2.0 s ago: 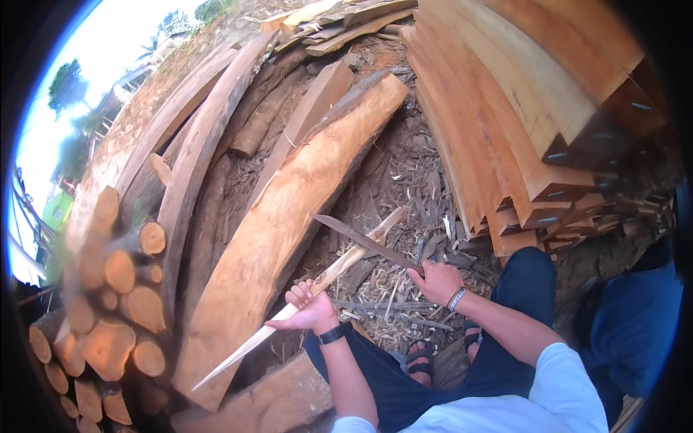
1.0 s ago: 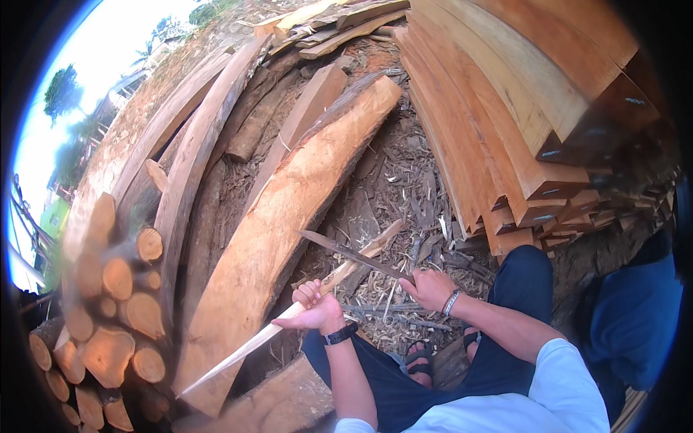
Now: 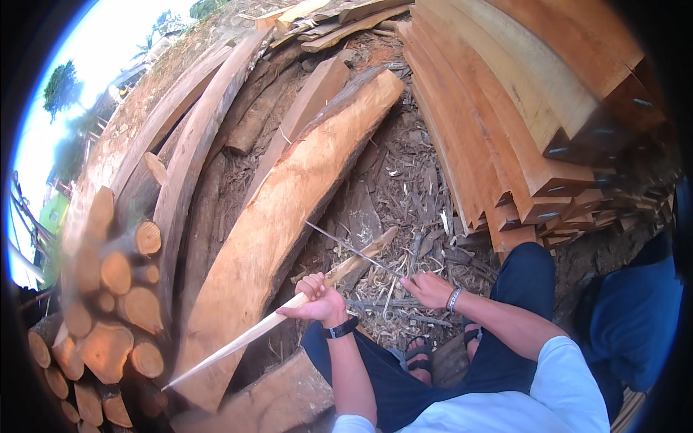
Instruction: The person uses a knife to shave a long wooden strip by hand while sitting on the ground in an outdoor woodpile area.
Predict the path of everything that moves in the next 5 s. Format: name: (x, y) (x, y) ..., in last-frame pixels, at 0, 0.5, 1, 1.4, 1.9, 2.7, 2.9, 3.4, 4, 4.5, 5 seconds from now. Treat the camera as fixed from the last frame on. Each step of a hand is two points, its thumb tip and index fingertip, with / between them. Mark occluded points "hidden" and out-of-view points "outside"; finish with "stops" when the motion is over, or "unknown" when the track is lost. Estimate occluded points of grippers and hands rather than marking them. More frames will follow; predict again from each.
long pale wooden strip: (300, 299) (264, 305) (185, 360) (160, 427) (216, 421) (230, 428) (233, 425) stops
long-bladed knife: (361, 254) (357, 268) (321, 282) (268, 339) (299, 373) (306, 375) (310, 370) (318, 362) (298, 381) (310, 367) (317, 364)
left hand: (274, 312)/(311, 301) (260, 306)/(297, 299) (193, 358)/(233, 340) (161, 423)/(193, 407) (222, 415)/(247, 406) (225, 428)/(248, 418) stops
right hand: (401, 281)/(419, 291) (400, 291)/(421, 297) (371, 310)/(392, 306) (314, 333)/(335, 319) (337, 375)/(354, 369) (344, 381)/(362, 379) (343, 375)/(360, 371) (349, 375)/(366, 371) (338, 386)/(354, 382) (344, 375)/(360, 373) (351, 373)/(368, 370)

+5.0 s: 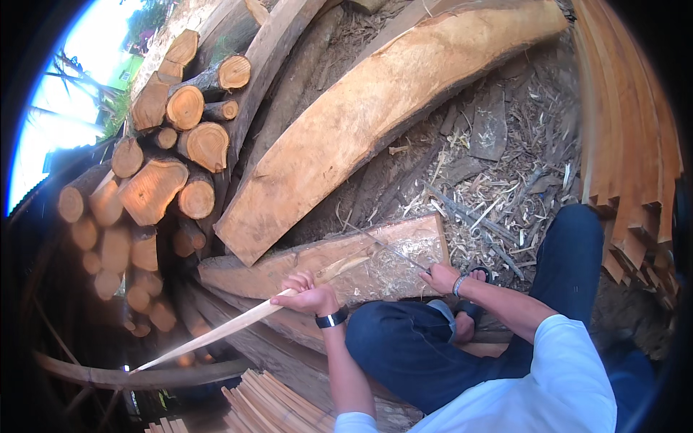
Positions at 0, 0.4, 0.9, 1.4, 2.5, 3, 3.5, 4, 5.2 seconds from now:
long-bladed knife: (390, 250) (383, 251) (381, 250) (363, 258) (373, 254) (396, 250) (367, 257) (378, 252) (385, 254)
left hand: (268, 302)/(297, 292) (269, 302)/(300, 293) (266, 301)/(298, 292) (265, 308)/(297, 298) (265, 306)/(297, 297) (265, 306)/(297, 298) (268, 299)/(298, 298) (290, 280)/(306, 296) (278, 293)/(297, 304)
right hand: (420, 276)/(435, 280) (412, 276)/(428, 281) (413, 275)/(428, 281) (403, 280)/(420, 284) (410, 275)/(426, 280) (422, 275)/(436, 278) (407, 278)/(422, 280) (413, 276)/(428, 280) (415, 279)/(429, 282)

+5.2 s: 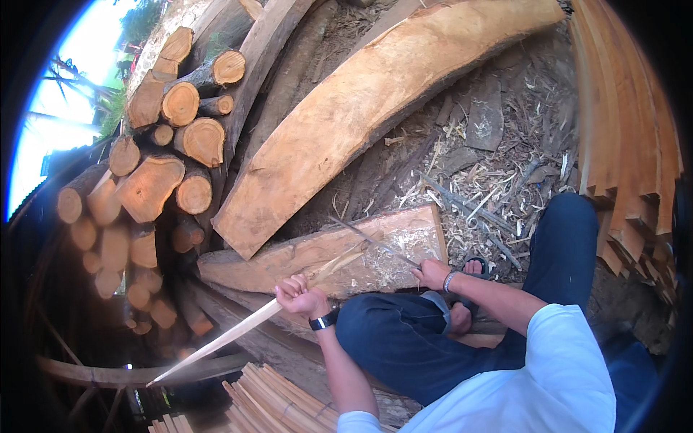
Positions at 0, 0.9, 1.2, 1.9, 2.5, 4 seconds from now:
long-bladed knife: (380, 246) (363, 256) (364, 256) (373, 252) (365, 253) (337, 274)
right hand: (410, 270)/(424, 273) (403, 276)/(418, 278) (404, 275)/(418, 276) (411, 271)/(424, 273) (401, 276)/(415, 278) (385, 293)/(402, 289)

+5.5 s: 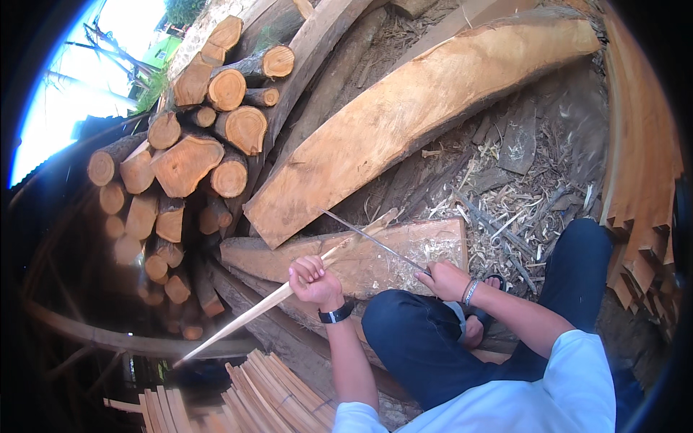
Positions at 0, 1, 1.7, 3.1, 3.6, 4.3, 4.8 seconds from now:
long pale wooden strip: (290, 288) (317, 299) (322, 303) stops
long-bladed knife: (382, 245) (380, 253) (380, 262) (362, 275) (375, 265) (374, 261) (370, 263)
left hand: (287, 268)/(307, 280) (292, 290)/(316, 303) (265, 322)/(297, 335) (277, 316)/(304, 330) stops
right hand: (417, 274)/(434, 279) (421, 280)/(437, 280) (420, 288)/(435, 287) (413, 296)/(429, 292) (418, 288)/(434, 287) stops

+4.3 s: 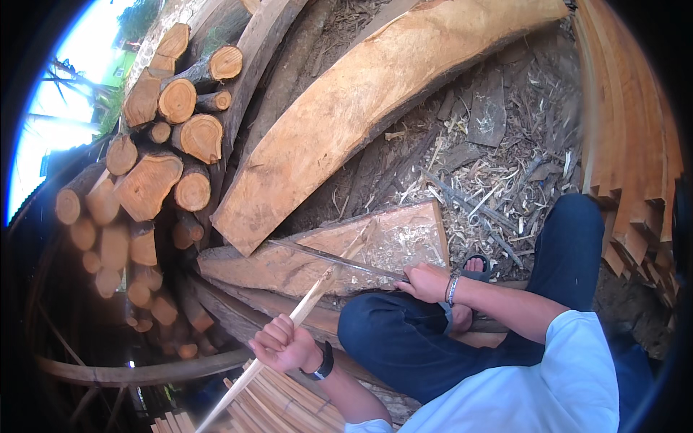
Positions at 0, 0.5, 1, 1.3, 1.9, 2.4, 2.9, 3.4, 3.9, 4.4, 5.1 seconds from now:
long-bladed knife: (344, 262) (340, 265) (336, 269) (339, 266) (345, 258) (355, 252) (355, 253) (356, 253) (346, 270) (367, 247) (366, 246)
right hand: (397, 284)/(413, 281) (391, 286)/(407, 281) (388, 291)/(404, 287) (389, 288)/(406, 286) (392, 282)/(410, 282) (401, 276)/(415, 273) (400, 277)/(414, 277) (403, 275)/(418, 274) (392, 286)/(408, 281) (403, 272)/(418, 273) (406, 270)/(420, 268)

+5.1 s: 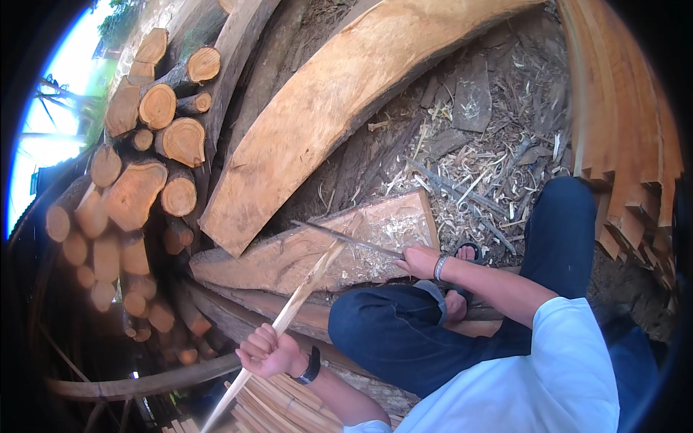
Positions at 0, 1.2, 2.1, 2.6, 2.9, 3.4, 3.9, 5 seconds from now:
long pale wooden strip: (285, 318) (284, 318) (298, 324) (312, 325) (311, 324) (299, 323) (294, 323) (287, 320)
long-bladed knife: (353, 240) (366, 234) (367, 236) (352, 253) (363, 244) (360, 242) (355, 247) (374, 231)
left hand: (235, 350)/(262, 358) (237, 351)/(263, 358) (277, 368)/(286, 368) (307, 380)/(300, 373) (304, 375)/(298, 369) (275, 365)/(285, 368) (264, 363)/(279, 367) (254, 355)/(268, 361)
right hand: (396, 263)/(410, 259) (401, 262)/(417, 262) (405, 269)/(420, 265) (400, 275)/(417, 269) (406, 267)/(421, 260) (406, 267)/(419, 262) (402, 264)/(418, 262) (411, 253)/(426, 254)

